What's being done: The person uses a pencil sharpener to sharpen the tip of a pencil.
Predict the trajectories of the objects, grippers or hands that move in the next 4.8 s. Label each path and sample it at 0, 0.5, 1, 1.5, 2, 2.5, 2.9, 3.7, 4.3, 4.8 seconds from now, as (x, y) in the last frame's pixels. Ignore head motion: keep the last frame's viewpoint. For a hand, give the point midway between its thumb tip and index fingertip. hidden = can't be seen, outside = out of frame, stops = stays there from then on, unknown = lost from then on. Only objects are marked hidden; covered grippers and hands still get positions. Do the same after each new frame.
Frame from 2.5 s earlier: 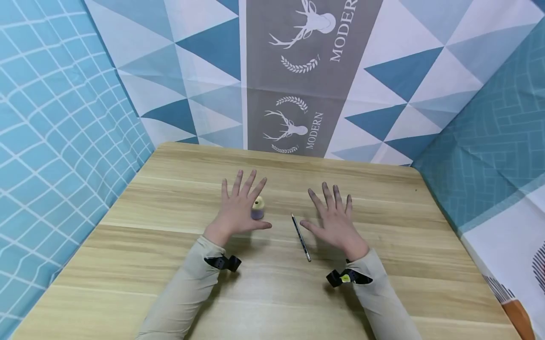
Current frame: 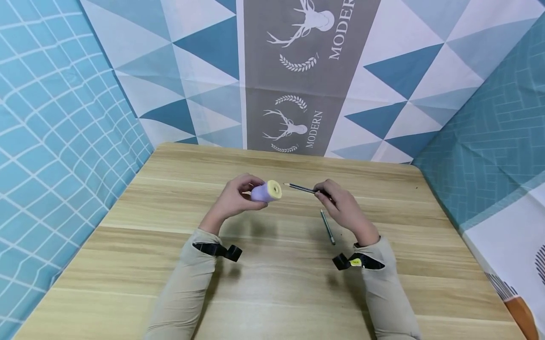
dark striped pencil: (308, 191) (300, 197) (302, 196) (300, 202) (295, 203) (299, 206) (298, 201) (294, 197) stops
left hand: (260, 196) (264, 198) (268, 190) (273, 194) (268, 194) (272, 199) (271, 195) (271, 192) stops
right hand: (311, 194) (304, 200) (299, 198) (295, 205) (290, 205) (292, 208) (291, 201) (289, 201) (290, 202) (285, 201)

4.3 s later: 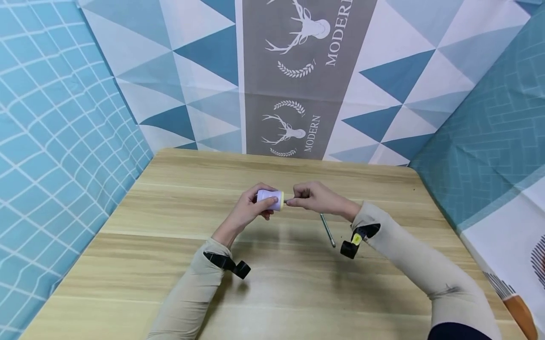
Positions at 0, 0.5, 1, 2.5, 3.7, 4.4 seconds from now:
purple and yellow pencil sharpener: (270, 200) (267, 197) (267, 197) (263, 194) (265, 198) (261, 193)
left hand: (271, 196) (268, 195) (268, 192) (263, 190) (266, 192) (262, 190)
right hand: (290, 205) (285, 203) (286, 197) (282, 193) (286, 200) (282, 196)

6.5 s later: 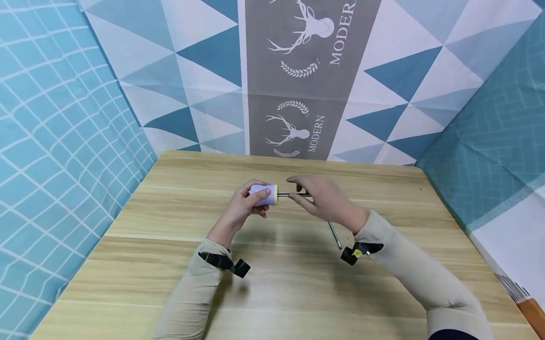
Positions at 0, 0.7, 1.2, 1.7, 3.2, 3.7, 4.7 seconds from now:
right hand: (282, 191) (285, 201) (288, 203) (290, 195) (292, 201) (286, 202) (290, 206)

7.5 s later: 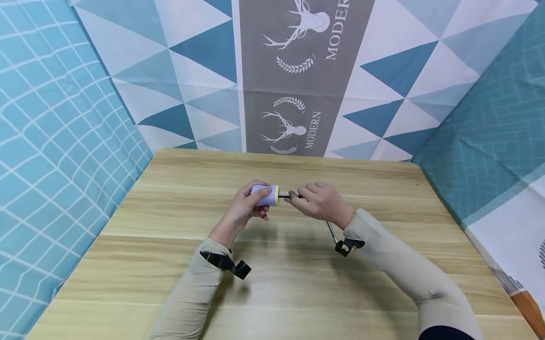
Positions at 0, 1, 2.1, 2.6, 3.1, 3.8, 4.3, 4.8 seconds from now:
right hand: (285, 197) (284, 197) (284, 204) (285, 197) (287, 202) (292, 202) (295, 197) (296, 202)

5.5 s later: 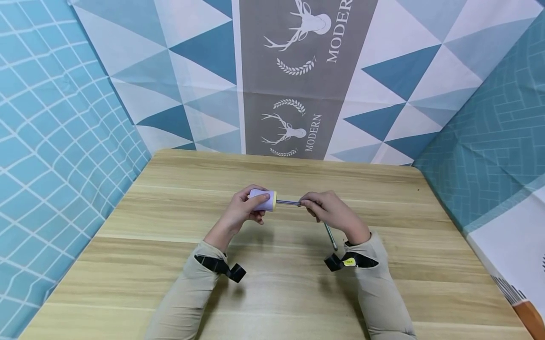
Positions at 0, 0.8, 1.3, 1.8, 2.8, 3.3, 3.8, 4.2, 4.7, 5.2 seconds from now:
dark striped pencil: (295, 203) (295, 202) (298, 201) (304, 201) (342, 186) (344, 191) (341, 208) stops
right hand: (297, 206) (293, 205) (303, 205) (311, 205) (340, 193) (342, 198) (338, 211) stops

